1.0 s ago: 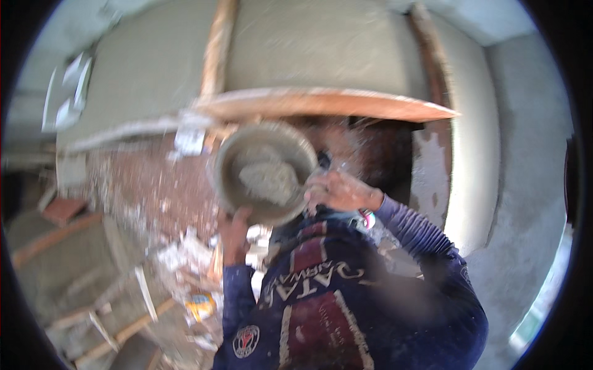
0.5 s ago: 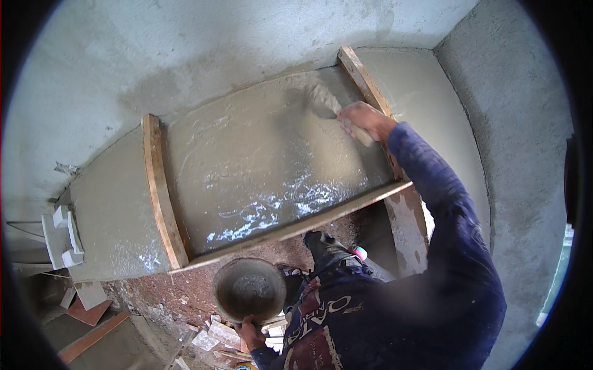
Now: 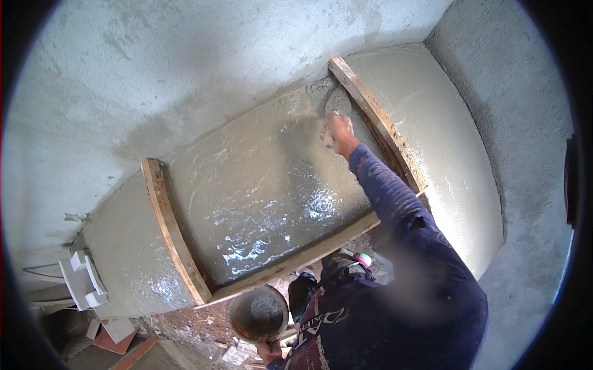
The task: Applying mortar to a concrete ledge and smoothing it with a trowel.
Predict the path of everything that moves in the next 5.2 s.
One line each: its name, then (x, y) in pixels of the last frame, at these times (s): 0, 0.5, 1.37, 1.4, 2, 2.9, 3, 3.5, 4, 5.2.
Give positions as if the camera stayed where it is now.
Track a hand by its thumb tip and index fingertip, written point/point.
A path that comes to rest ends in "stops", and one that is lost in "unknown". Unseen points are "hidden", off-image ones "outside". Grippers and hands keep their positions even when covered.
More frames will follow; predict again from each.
metal trowel with wooden handle: (335, 109) (310, 98) (305, 104) (303, 105) (271, 126) (337, 102) (335, 102) stops
left hand: (264, 334)/(264, 329) (258, 337)/(260, 333) (268, 343)/(264, 339) (267, 342)/(263, 339) (263, 334)/(263, 329) (268, 328)/(267, 322) (269, 329)/(268, 322) (267, 331)/(267, 326) (270, 331)/(271, 324) (277, 338)/(274, 333)
right hand: (324, 114)/(324, 120) (301, 96)/(300, 99) (299, 101)/(300, 105) (297, 101)/(298, 105) (262, 135)/(268, 135) (337, 108)/(340, 115) (333, 109)/(336, 118) (330, 117)/(333, 118) (333, 105)/(332, 120) (329, 110)/(332, 118)

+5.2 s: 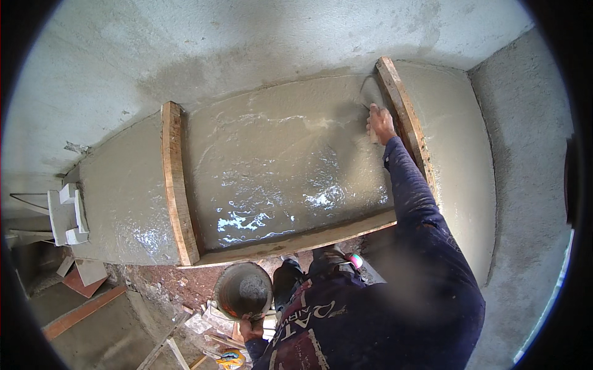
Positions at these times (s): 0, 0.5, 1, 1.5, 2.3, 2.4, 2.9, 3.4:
round mortar bowl: (244, 291) (246, 293) (248, 298) (252, 292) (258, 290) (258, 291) (253, 289) (243, 286)
metal trowel with wooden handle: (372, 100) (267, 109) (215, 129) (310, 92) (300, 102) (259, 118) (305, 103) (357, 100)
left hand: (248, 315)/(248, 309) (252, 316)/(251, 310) (255, 318)/(256, 316) (260, 313)/(260, 311) (266, 311)/(267, 309) (265, 310)/(265, 307) (260, 311)/(260, 308) (249, 308)/(249, 304)
right hand: (368, 105)/(367, 114) (259, 113)/(261, 120) (218, 141)/(225, 137) (321, 100)/(325, 93) (319, 110)/(319, 104) (281, 123)/(279, 117) (307, 107)/(313, 104) (349, 107)/(351, 115)

